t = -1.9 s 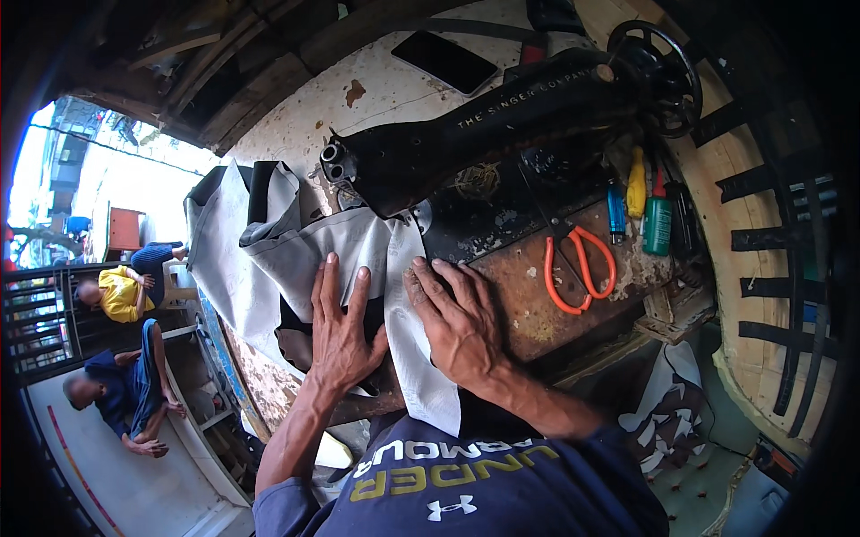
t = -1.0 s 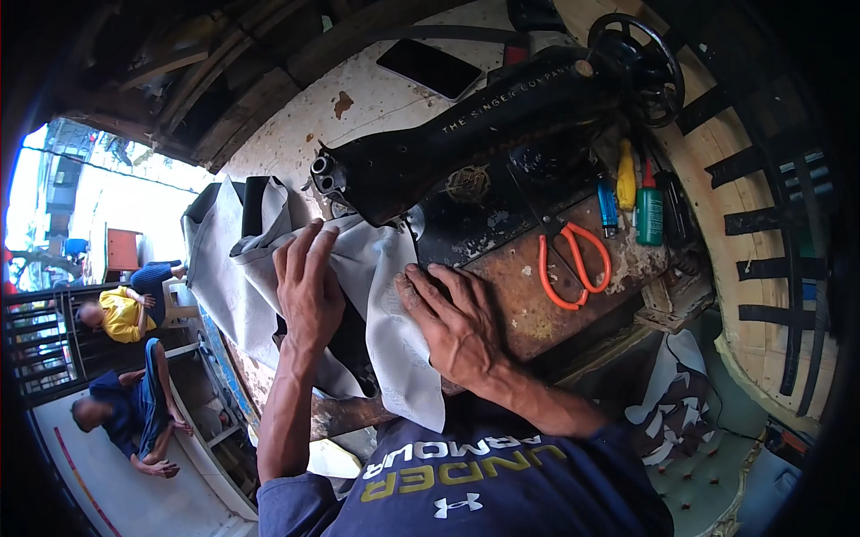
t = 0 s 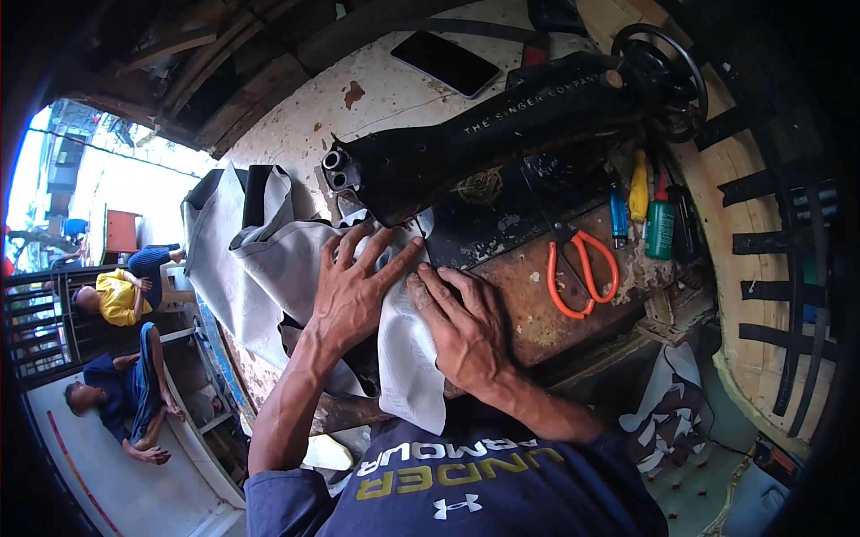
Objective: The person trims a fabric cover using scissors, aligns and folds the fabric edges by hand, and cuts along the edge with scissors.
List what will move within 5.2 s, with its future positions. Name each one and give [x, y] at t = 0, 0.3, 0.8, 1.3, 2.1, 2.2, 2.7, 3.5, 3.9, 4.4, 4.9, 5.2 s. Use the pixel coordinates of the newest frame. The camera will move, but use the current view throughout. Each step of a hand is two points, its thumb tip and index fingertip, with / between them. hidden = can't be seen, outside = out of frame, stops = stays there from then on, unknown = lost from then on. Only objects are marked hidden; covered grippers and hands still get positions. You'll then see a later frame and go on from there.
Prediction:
grey and black fabric cover: [302, 271] [306, 267] [300, 269] [297, 268] [299, 275] [300, 275] [293, 276] [296, 278] [307, 291] [309, 309] stops
left hand: [394, 284]/[417, 242] [392, 282]/[413, 239] [379, 279]/[411, 242] [375, 274]/[413, 242] [380, 272]/[410, 239] [382, 280]/[410, 248] [371, 279]/[399, 241] [379, 303]/[371, 260] [380, 332]/[346, 307] [433, 390]/[427, 350] [447, 417]/[440, 375] [426, 457]/[444, 413]
right hand: [429, 316]/[420, 282] [432, 308]/[419, 271] [410, 332]/[401, 290] [400, 336]/[394, 293] [416, 320]/[406, 287] [419, 316]/[409, 285] [408, 323]/[398, 282] [398, 329]/[387, 281] [396, 326]/[384, 276] [401, 325]/[386, 285] [400, 334]/[387, 295] [408, 336]/[393, 294]

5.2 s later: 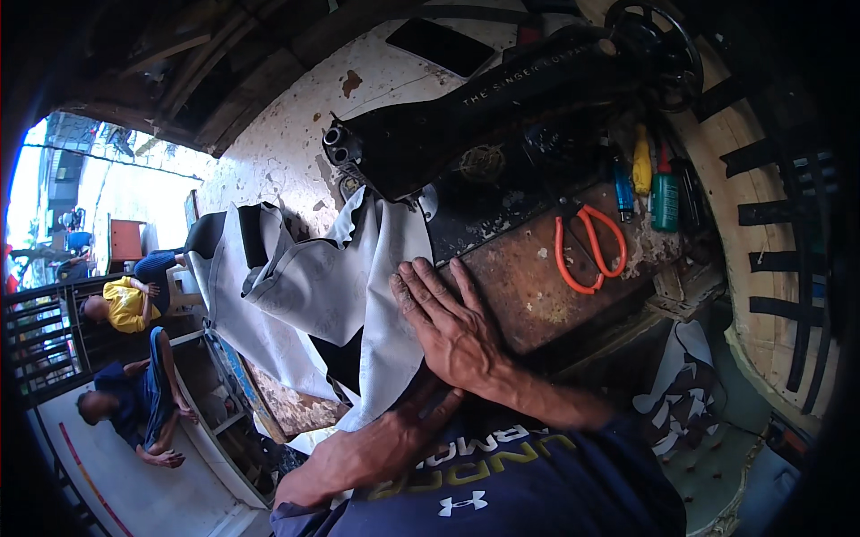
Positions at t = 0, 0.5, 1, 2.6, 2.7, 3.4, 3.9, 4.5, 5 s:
grey and black fabric cover: [322, 293] [304, 286] [302, 283] [305, 266] [303, 269] [299, 290] [318, 259] [332, 268] [301, 275]
left hand: [440, 441]/[458, 394] [414, 275]/[428, 243] [404, 270]/[432, 238] [378, 302]/[377, 270] [378, 302]/[377, 270] [325, 251]/[316, 248] [398, 266]/[381, 227] [406, 303]/[414, 280] [364, 213]/[368, 180]
right hand: [420, 318]/[404, 277] [423, 330]/[418, 301] [441, 348]/[440, 322] [452, 248]/[448, 233] [456, 241]/[452, 225] [493, 173]/[490, 173] [485, 152]/[480, 142] [472, 180]/[472, 156] [465, 188]/[466, 160]

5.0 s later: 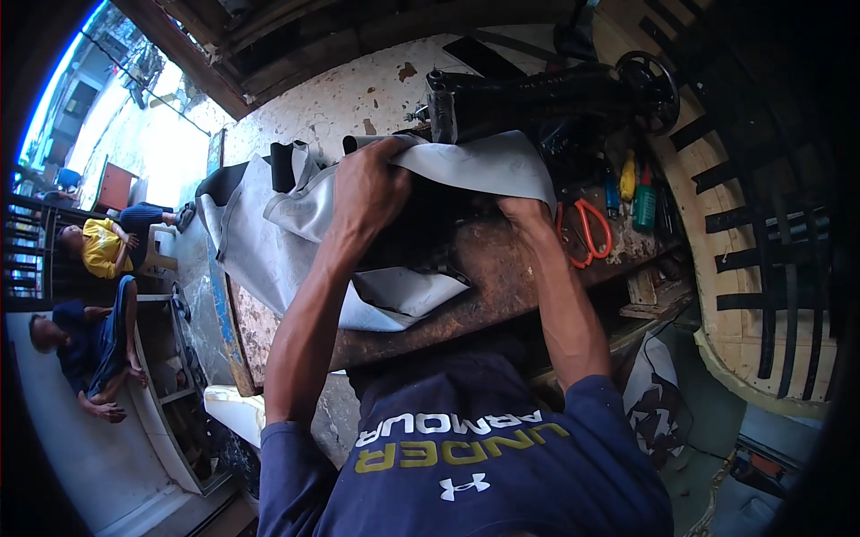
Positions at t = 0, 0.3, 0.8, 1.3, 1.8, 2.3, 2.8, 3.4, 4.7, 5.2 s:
grey and black fabric cover: [316, 222] [312, 221] [327, 214] [336, 215] [333, 220] [340, 222] [342, 222] [340, 214] [338, 205] [341, 207]
left hand: [398, 171]/[406, 146] [390, 219]/[416, 173] [396, 250]/[412, 221] [408, 265]/[429, 237] [409, 271]/[427, 241] [428, 274]/[441, 236] [431, 268]/[441, 231] [414, 259]/[440, 225] [414, 244]/[438, 217] [414, 247]/[434, 234]
right hand: [478, 179]/[483, 156] [457, 240]/[456, 212] [440, 280]/[435, 246] [425, 306]/[428, 270] [428, 311]/[436, 262] [449, 291]/[455, 255] [453, 286]/[458, 250] [463, 280]/[459, 245] [463, 285]/[454, 248] [472, 318]/[467, 285]

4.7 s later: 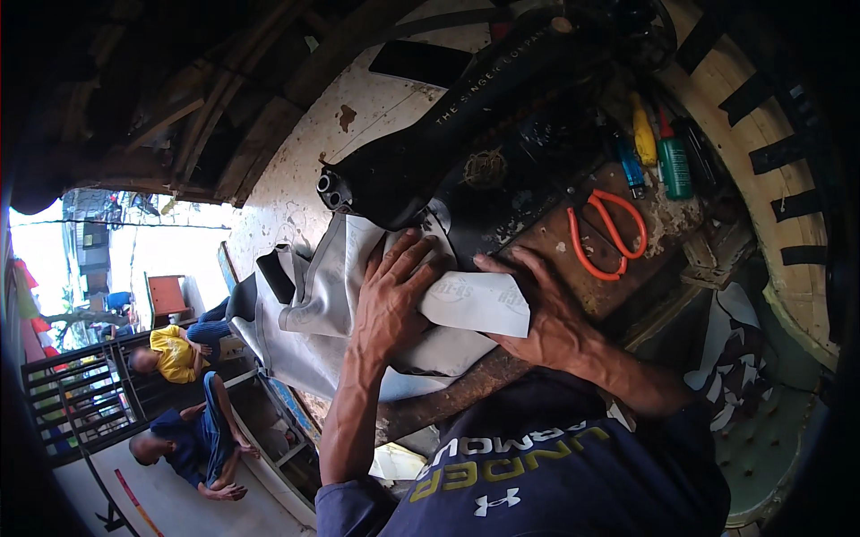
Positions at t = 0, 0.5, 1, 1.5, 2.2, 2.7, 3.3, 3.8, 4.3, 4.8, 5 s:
grey and black fabric cover: [339, 298] [341, 299] [339, 300] [337, 301] [329, 295] [331, 293] [332, 288] [336, 288] [329, 282] [336, 282] [340, 280]
left hand: [431, 298]/[443, 262] [431, 304]/[447, 281] [433, 308]/[451, 278] [429, 294]/[443, 263] [432, 309]/[448, 267] [434, 303]/[448, 262] [424, 299]/[443, 271] [439, 311]/[448, 264] [425, 282]/[442, 250] [441, 301]/[453, 248] [438, 300]/[448, 247]
right hand: [493, 326]/[469, 295] [511, 355]/[496, 326] [513, 354]/[506, 316] [504, 336]/[489, 304] [508, 331]/[497, 302] [508, 326]/[497, 299] [500, 332]/[497, 316] [497, 329]/[499, 318] [490, 319]/[491, 307] [487, 312]/[491, 302] [483, 312]/[491, 305]

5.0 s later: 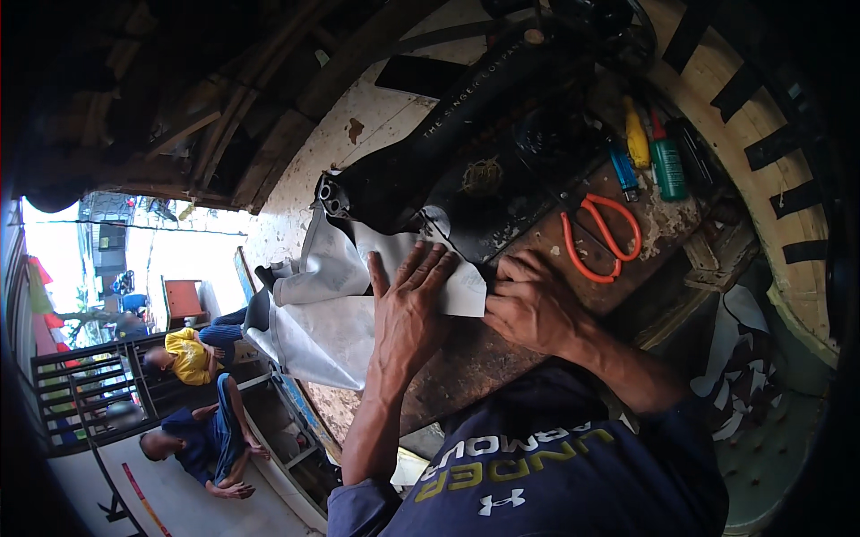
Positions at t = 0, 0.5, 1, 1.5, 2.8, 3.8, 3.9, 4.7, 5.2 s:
left hand: [443, 303]/[452, 252] [433, 293]/[443, 247] [435, 290]/[429, 241] [406, 318]/[392, 294] [439, 306]/[451, 266] [442, 290]/[447, 255] [442, 289]/[446, 253] [433, 272]/[442, 246] [424, 263]/[435, 240]
right hand: [484, 314]/[492, 308] [480, 309]/[477, 301] [473, 298]/[470, 285] [466, 292]/[469, 282] [495, 334]/[483, 318] [479, 334]/[469, 316] [479, 333]/[469, 316] [464, 320]/[453, 298] [447, 314]/[450, 298]

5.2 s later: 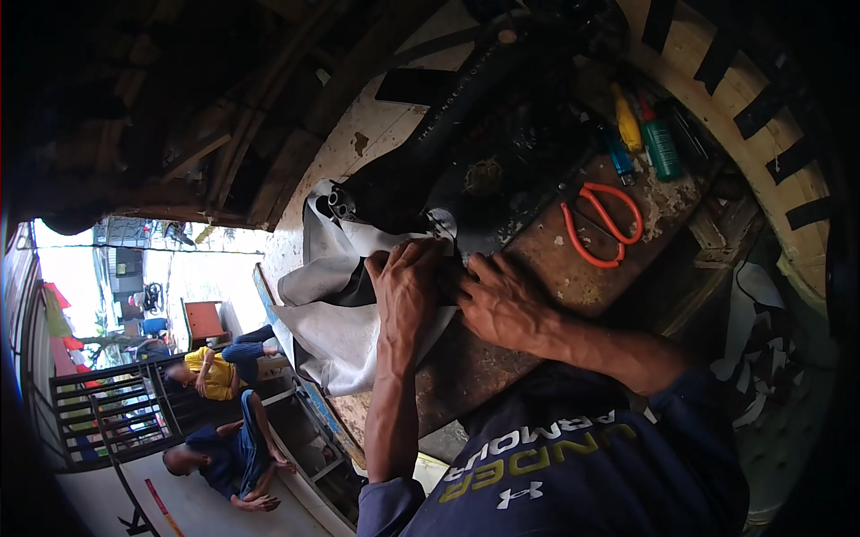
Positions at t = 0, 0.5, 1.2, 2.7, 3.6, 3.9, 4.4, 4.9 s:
grey and black fabric cover: [353, 279] [352, 277] [348, 283] [315, 288] [311, 328] [327, 340] [358, 376] [375, 321]
orange-handled scissors: [579, 200] [579, 200] [579, 200] [579, 200] [405, 320] [410, 345] [389, 270] [507, 298]
left hand: [434, 265]/[443, 242] [433, 265]/[443, 238] [423, 252]/[424, 227] [371, 238]/[356, 216] [370, 300]/[354, 274] [405, 341]/[399, 312] [373, 409]/[371, 392] [359, 361]/[341, 334]
right hand: [459, 313]/[462, 298] [459, 310]/[458, 294] [463, 256]/[448, 241] [666, 49]/[660, 46] [397, 300]/[410, 312] [413, 335]/[425, 338] [408, 269]/[386, 234] [514, 305]/[517, 271]

